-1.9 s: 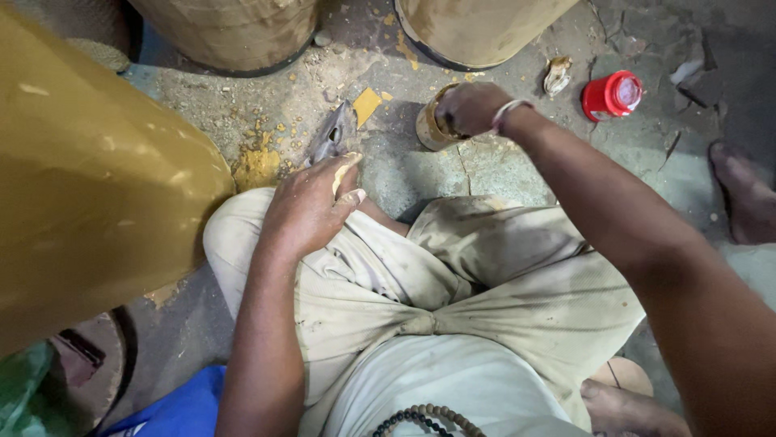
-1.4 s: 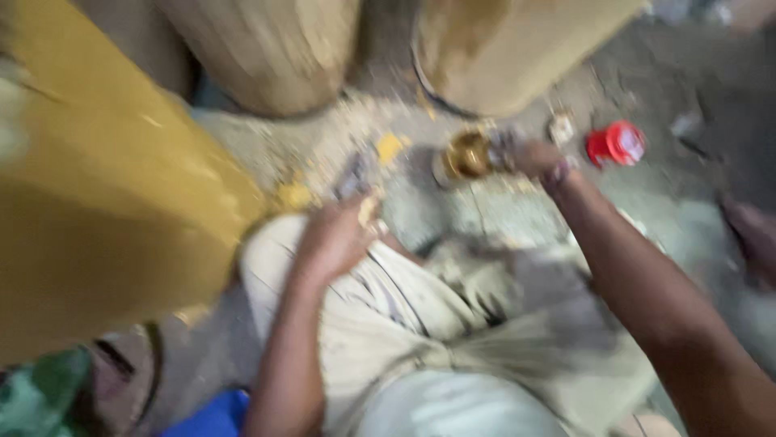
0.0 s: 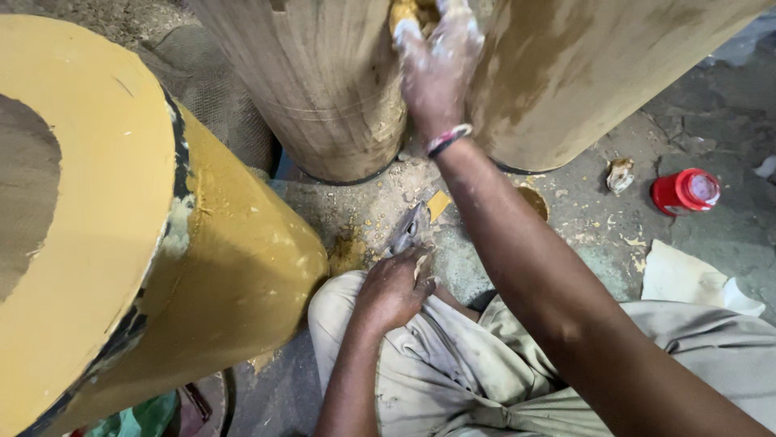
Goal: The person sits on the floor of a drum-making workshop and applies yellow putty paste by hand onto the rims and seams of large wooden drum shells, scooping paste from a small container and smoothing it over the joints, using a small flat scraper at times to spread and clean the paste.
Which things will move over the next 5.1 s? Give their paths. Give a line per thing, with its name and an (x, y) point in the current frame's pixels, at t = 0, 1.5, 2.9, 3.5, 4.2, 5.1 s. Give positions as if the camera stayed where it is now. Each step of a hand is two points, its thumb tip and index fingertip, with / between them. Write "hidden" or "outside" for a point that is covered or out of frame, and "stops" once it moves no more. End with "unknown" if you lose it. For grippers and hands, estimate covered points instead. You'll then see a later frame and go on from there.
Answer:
yellow putty-soaked rag: (411, 15) hidden (413, 79) (409, 68) (408, 71) (485, 148)
right hand: (413, 23)/(436, 16) (441, 57)/(446, 38) (423, 70)/(417, 77) (418, 65)/(418, 65) (421, 70)/(426, 65) (504, 150)/(506, 128)

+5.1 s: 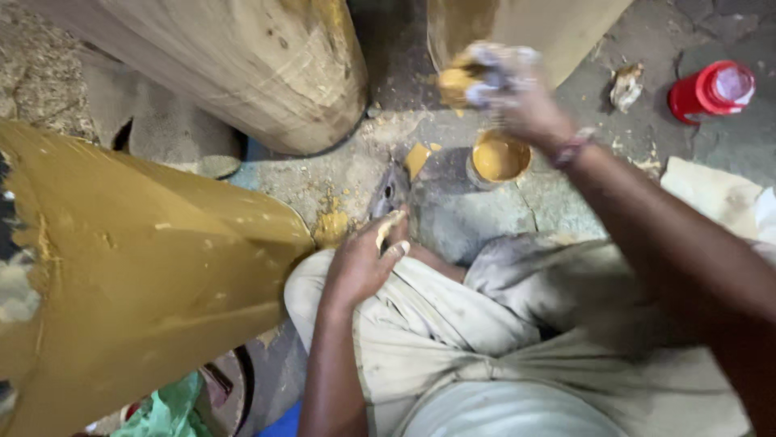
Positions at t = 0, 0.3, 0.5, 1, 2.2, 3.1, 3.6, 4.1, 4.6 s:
yellow putty-soaked rag: (458, 83) (599, 110) (600, 115) (586, 130) (597, 118) (593, 123) (517, 160) (525, 167) (524, 166)
small round paste container: (497, 160) (497, 160) (497, 160) (520, 164) (502, 157) stops
flat putty-coated scraper: (416, 160) (416, 160) (416, 160) (416, 160) (416, 160) (400, 174) (437, 128) hidden hidden
grey metal piece with a hole: (388, 193) (388, 193) (388, 193) (388, 193) hidden (332, 172) (335, 172) stops
left hand: (403, 246)/(397, 212) (453, 209)/(419, 166) (489, 201)/(443, 146) (512, 193)/(487, 140) (413, 175)/(393, 148) (381, 194)/(370, 180) (404, 152)/(394, 127) (479, 139)/(473, 137) (474, 144)/(471, 142)
right hand: (480, 81)/(479, 53) (600, 119)/(599, 104) (603, 121)/(599, 101) (602, 114)/(592, 116) (611, 106)/(610, 110) (603, 109)/(603, 114) (521, 176)/(524, 150) (522, 178)/(524, 154) (520, 179)/(518, 155)

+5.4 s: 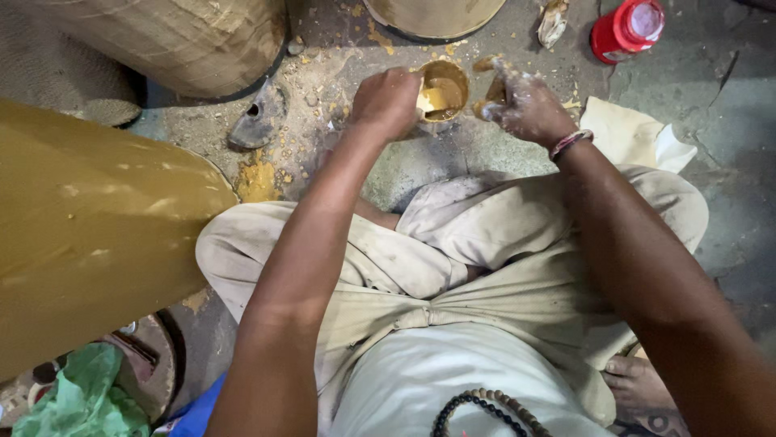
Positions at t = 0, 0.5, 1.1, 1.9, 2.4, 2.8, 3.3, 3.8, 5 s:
yellow putty-soaked rag: (491, 96) (494, 93) (493, 93) (487, 98) (482, 99) (480, 102) (478, 107) (479, 111) (425, 84)
flat putty-coated scraper: (428, 101) (422, 98) (412, 104) (407, 101) (403, 102) (401, 104) (406, 104) (409, 101) outside
left hand: (409, 111)/(410, 98) (405, 128)/(398, 93) (395, 139)/(381, 106) (393, 139)/(375, 107) (390, 134)/(368, 100) (388, 138)/(372, 106) (390, 138)/(376, 108) (393, 135)/(377, 104) outside
right hand: (483, 106)/(490, 62) (487, 105)/(486, 66) (485, 107)/(486, 68) (479, 111)/(487, 78) (478, 113)/(488, 98) (477, 117)/(483, 88) (474, 119)/(476, 83) (476, 126)/(481, 96) (421, 98)/(420, 43)

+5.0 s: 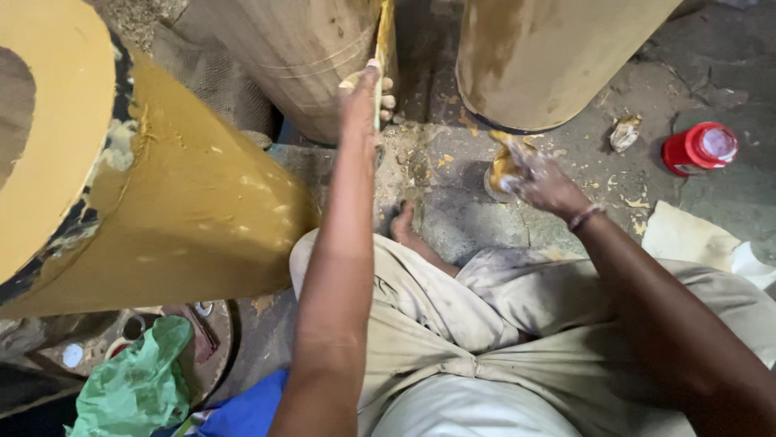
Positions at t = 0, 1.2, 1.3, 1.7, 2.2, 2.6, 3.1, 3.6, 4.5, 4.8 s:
yellow putty-soaked rag: (502, 166) hidden hidden hidden hidden hidden (380, 99) (385, 105) (465, 142) (478, 155)
flat putty-coated scraper: (382, 51) (366, 77) (370, 65) (371, 62) (367, 70) (363, 76) (353, 110) (359, 109) (387, 118) (455, 149)
left hand: (373, 65)/(379, 71) (347, 98)/(357, 102) (352, 84)/(363, 88) (356, 77)/(365, 86) (355, 81)/(362, 83) (342, 111)/(352, 113) (338, 134)/(348, 136) (342, 141)/(351, 137) (377, 155)/(365, 135) (433, 188)/(423, 155)
right hand: (497, 177)/(503, 134) (381, 84)/(398, 55) (391, 84)/(404, 44) (397, 95)/(404, 40) (392, 90)/(398, 69) (382, 90)/(398, 72) (378, 97)/(395, 70) (387, 101)/(404, 72) (454, 145)/(476, 118) (499, 205)/(502, 176)

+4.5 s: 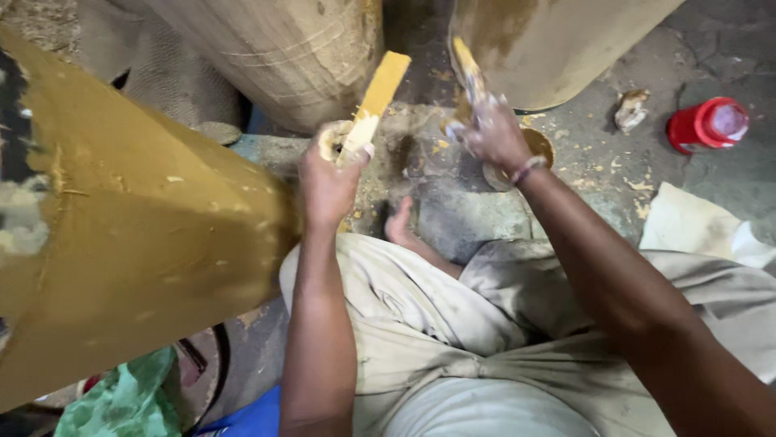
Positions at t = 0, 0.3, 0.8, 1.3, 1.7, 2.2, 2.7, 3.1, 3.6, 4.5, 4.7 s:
yellow putty-soaked rag: (458, 123) (473, 137) (500, 163) (530, 194) (466, 112) (371, 40) (357, 64) (358, 91) (355, 110) (347, 93) (353, 94)
flat putty-coated scraper: (375, 103) (454, 137) (480, 159) (467, 148) (384, 153) (349, 142) (348, 144) (327, 139) (318, 134) stops
left hand: (366, 147)/(351, 124) (430, 182)/(418, 146) (456, 198)/(449, 155) (446, 185)/(431, 146) (376, 189)/(360, 165) (349, 191)/(337, 174) (343, 202)/(330, 180) (328, 198)/(314, 177) (321, 194)/(306, 171) stops
right hand: (447, 126)/(469, 95) (498, 192)/(501, 161) (520, 189)/(519, 153) (531, 186)/(536, 136) (488, 99)/(467, 31) (388, 10)/outside (361, 45)/outside (351, 71)/outside (344, 95)/(367, 51) (341, 87)/(367, 65) (359, 85)/(380, 31)

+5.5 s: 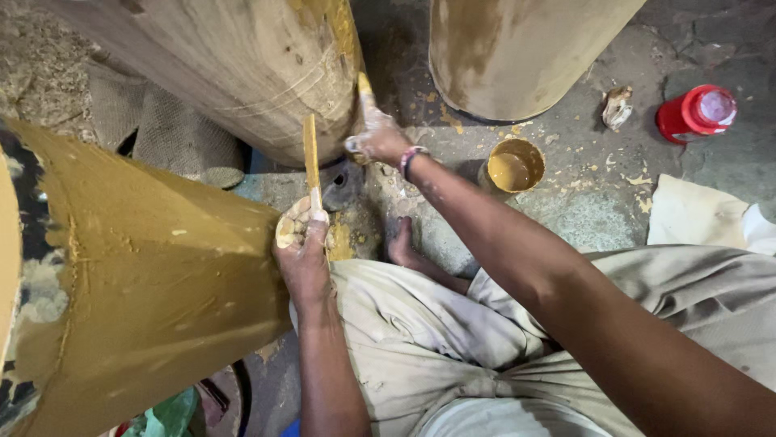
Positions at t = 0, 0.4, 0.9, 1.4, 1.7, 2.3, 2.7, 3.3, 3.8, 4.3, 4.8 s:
yellow putty-soaked rag: (356, 151) (334, 147) (368, 148) (632, 160) (607, 169) (587, 177) (554, 192) (538, 200) stops
flat putty-coated scraper: (312, 164) (308, 167) (308, 165) (402, 179) (445, 163) (464, 167) (481, 164) (428, 161) (462, 182) (448, 189) (436, 175)
left hand: (323, 218)/(308, 201) (319, 220)/(306, 204) (317, 216)/(305, 201) (374, 217)/(371, 196) (412, 195)/(411, 175) (435, 172)/(443, 178) (444, 188)/(451, 159) (387, 172)/(403, 156) (442, 180)/(441, 185) (428, 185)/(422, 192) (416, 173)/(416, 178)
right hand: (346, 138)/(364, 93) (326, 135)/(343, 108) (365, 151)/(370, 93) (631, 144)/(625, 120) (602, 161)/(600, 126) (581, 179)/(576, 141) (546, 195)/(554, 177) (533, 203)/(531, 176) (533, 204)/(535, 182) (535, 203)/(534, 179) (534, 200)/(537, 175)

